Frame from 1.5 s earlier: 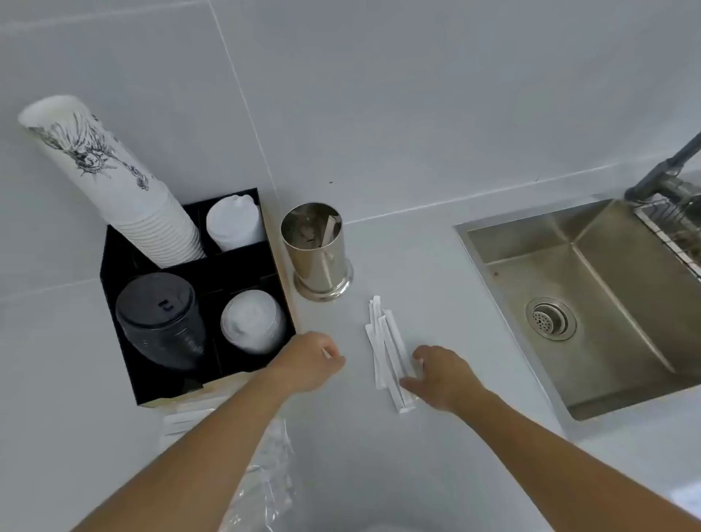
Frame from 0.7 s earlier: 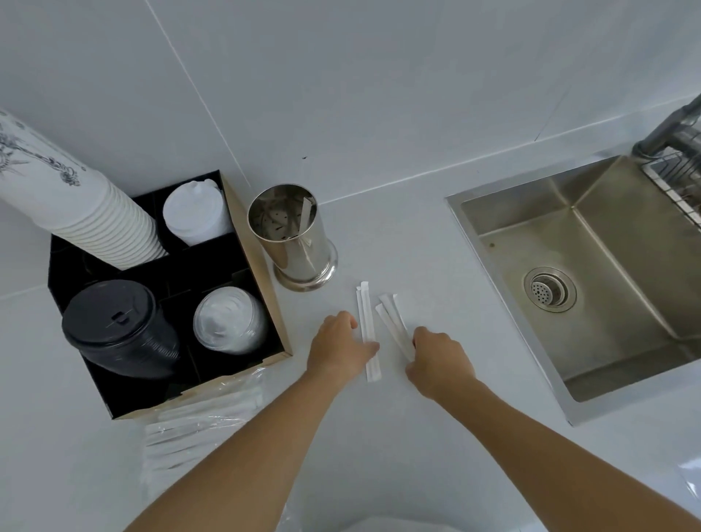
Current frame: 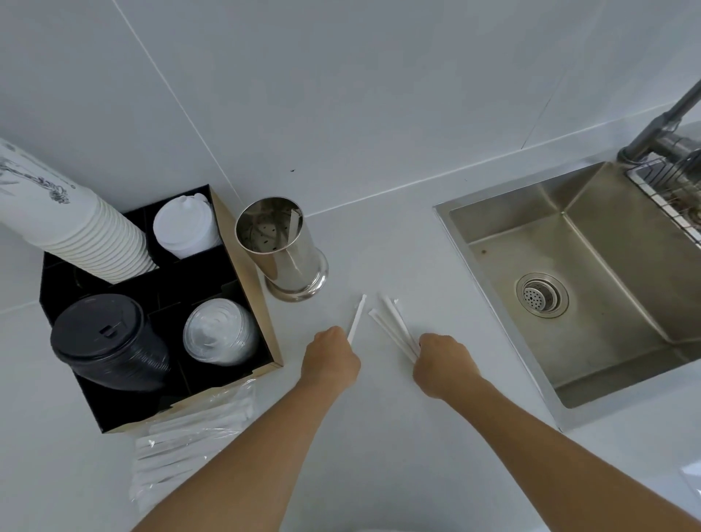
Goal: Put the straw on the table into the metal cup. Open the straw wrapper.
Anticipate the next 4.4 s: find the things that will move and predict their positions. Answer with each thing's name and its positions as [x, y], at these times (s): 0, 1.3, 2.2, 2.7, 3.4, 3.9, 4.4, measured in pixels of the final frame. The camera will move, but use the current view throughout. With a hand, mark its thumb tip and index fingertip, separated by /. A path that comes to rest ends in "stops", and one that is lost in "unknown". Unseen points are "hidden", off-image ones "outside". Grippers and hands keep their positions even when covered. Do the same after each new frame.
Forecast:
small bunch of white paper-wrapped straws: [353, 330] [245, 284] [249, 242] [252, 252] hidden hidden hidden
small bunch of white paper-wrapped straws: [400, 333] [358, 243] [292, 230] [297, 227] stops
left hand: [343, 353]/[343, 351] [233, 318]/[243, 309] [238, 222]/[237, 227] [234, 230]/[239, 237] [158, 298]/[177, 297] [92, 457]/[114, 453] [122, 511]/[115, 521]
right hand: [432, 365]/[427, 365] [386, 258]/[364, 254] [300, 213]/[311, 217] [300, 192]/[323, 215] [293, 233]/[292, 252] [304, 346]/[298, 361] [281, 450]/[285, 454]

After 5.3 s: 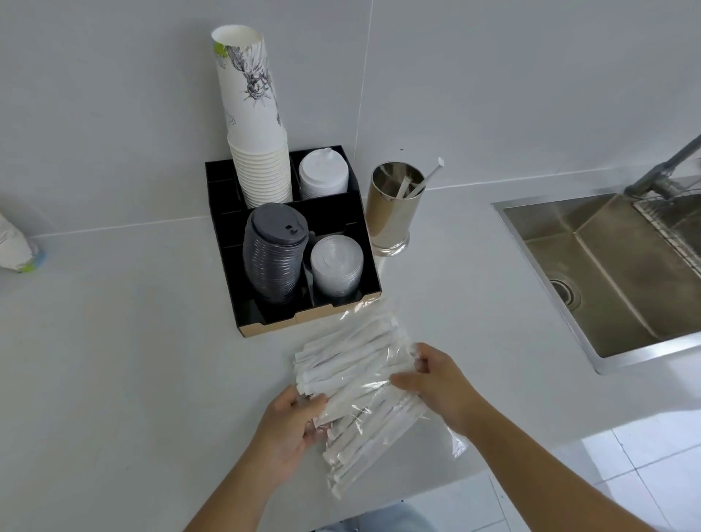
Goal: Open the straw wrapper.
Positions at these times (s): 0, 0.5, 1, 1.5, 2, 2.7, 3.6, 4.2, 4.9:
large bundle of white paper-wrapped straws: [361, 393] [421, 362] [444, 374] [434, 377] [435, 370] [447, 365] [445, 368] [454, 366] [461, 364]
clear plastic wrapper: [367, 395] [429, 362] [453, 373] [444, 376] [448, 368] [457, 363] [453, 368] [463, 364] [471, 354]
left hand: [329, 403]/[328, 395] [383, 318]/[361, 299] [404, 346]/[405, 351] [412, 340]/[413, 345] [430, 332]/[433, 337] [472, 361]/[471, 349] [466, 406]/[462, 373] [490, 422]/[493, 384] [481, 410]/[485, 374]
right hand: [391, 382]/[418, 374] [472, 337]/[486, 313] [485, 335]/[469, 314] [478, 363]/[469, 338] [467, 377]/[456, 347] [463, 380]/[464, 372] [476, 353]/[472, 357] [495, 340]/[496, 344] [540, 334]/[541, 339]

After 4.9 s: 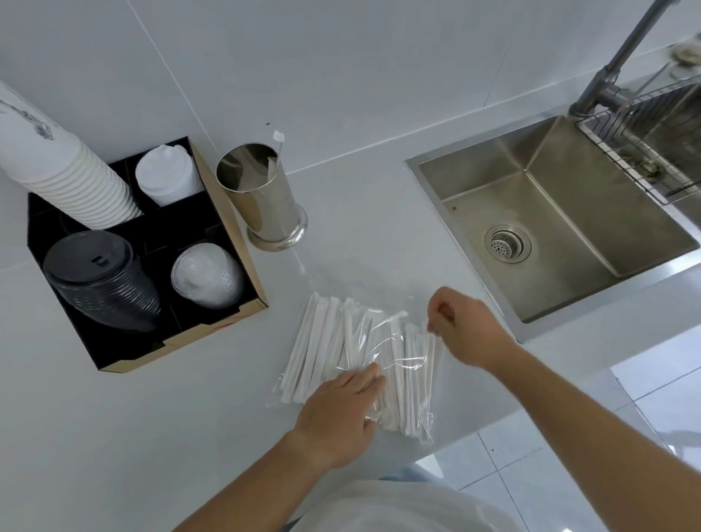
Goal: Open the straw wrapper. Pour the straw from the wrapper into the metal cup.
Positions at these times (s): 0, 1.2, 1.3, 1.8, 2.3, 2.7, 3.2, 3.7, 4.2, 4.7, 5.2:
large bundle of white paper-wrapped straws: [361, 360] [362, 362] [361, 362] [359, 365] [358, 358] [380, 331] [388, 275] [403, 219] [390, 205] [386, 164] [377, 161]
clear plastic wrapper: [367, 349] [374, 314] [373, 314] [363, 329] [360, 325] [381, 297] [413, 240] [418, 139] [423, 106] [424, 65] [381, 34]
left hand: [375, 412]/[385, 368] [375, 406]/[386, 370] [370, 397]/[379, 371] [290, 339]/[283, 328] [294, 337]/[300, 346] [315, 334]/[320, 334] [341, 271]/[364, 269] [347, 205]/[393, 206] [377, 190]/[415, 189] [375, 136]/[404, 135] [306, 122]/[351, 112]
right hand: [436, 316]/[432, 324] [446, 242]/[450, 227] [446, 261]/[457, 239] [438, 356]/[440, 349] [434, 359]/[432, 366] [451, 306]/[449, 316] [446, 152]/[448, 176] outside/[410, 22] outside [479, 180]/[464, 103] outside/[446, 30]

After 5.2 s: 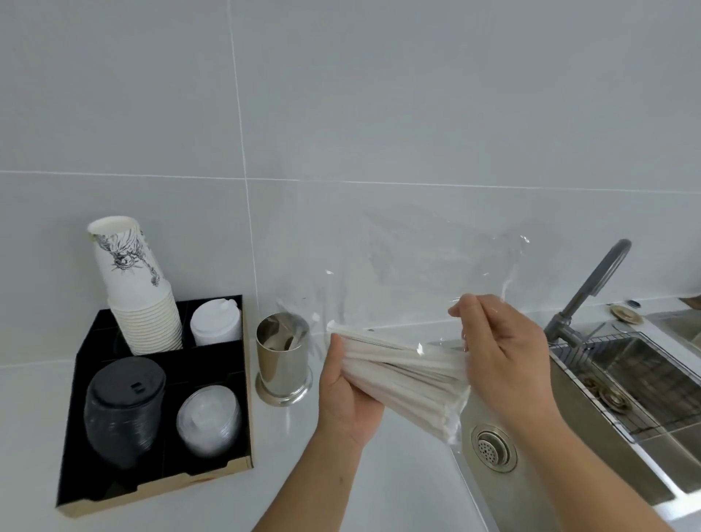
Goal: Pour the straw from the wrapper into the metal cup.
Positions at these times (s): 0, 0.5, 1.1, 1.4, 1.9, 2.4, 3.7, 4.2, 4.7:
large bundle of white paper-wrapped straws: [400, 378] [370, 351] [361, 335] [347, 324] [333, 313] [307, 311] [282, 313] stops
clear plastic wrapper: [411, 302] [353, 280] [337, 271] [317, 266] [302, 260] [289, 258] [289, 254] [274, 248] [300, 218]
left hand: [353, 332]/[380, 326] [305, 320]/[338, 314] [296, 314]/[330, 309] [288, 318]/[321, 311] [284, 318]/[309, 312] [291, 315]/[317, 314] [295, 317]/[313, 312] [288, 323]/[315, 324] [300, 323]/[325, 325]
right hand: [467, 299]/[449, 317] [411, 242]/[415, 275] [380, 223]/[390, 257] [352, 211]/[370, 246] [332, 206]/[344, 235] [317, 205]/[330, 228] [362, 302]/[336, 257] [317, 261]/[318, 275] [352, 235]/[348, 243]

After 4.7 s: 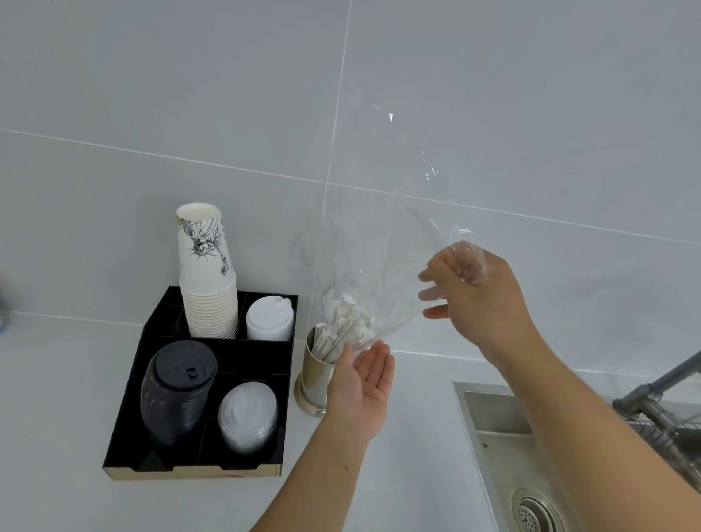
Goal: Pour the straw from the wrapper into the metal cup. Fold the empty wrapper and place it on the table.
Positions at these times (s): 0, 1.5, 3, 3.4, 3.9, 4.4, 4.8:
clear plastic wrapper: [383, 236] [521, 213] [421, 412] [384, 429] [349, 460] [367, 413] [356, 422]
left hand: [355, 340]/[380, 347] [440, 337]/[462, 351] [361, 336]/[360, 345] [336, 346]/[345, 357] [285, 353]/[296, 367] [249, 357]/[250, 364] [238, 409]/[233, 413]
right hand: [436, 264]/[432, 272] [585, 277]/[583, 287] [481, 483]/[480, 437] [492, 451]/[455, 453] [441, 445]/[440, 438] [478, 429]/[483, 419] [498, 400]/[509, 390]

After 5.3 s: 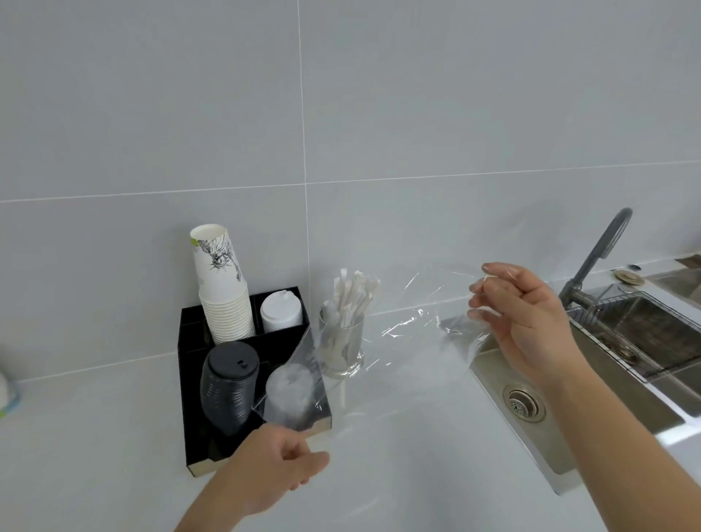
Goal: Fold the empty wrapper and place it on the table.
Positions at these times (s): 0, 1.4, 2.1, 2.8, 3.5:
clear plastic wrapper: [378, 367] [422, 432] [413, 503] outside outside
left hand: [327, 457]/[307, 482] [356, 401]/[348, 391] [282, 509]/[291, 516] outside/[264, 528] outside
right hand: [485, 285]/[487, 270] [488, 402]/[490, 407] [479, 451]/[481, 454] outside/[459, 511] outside

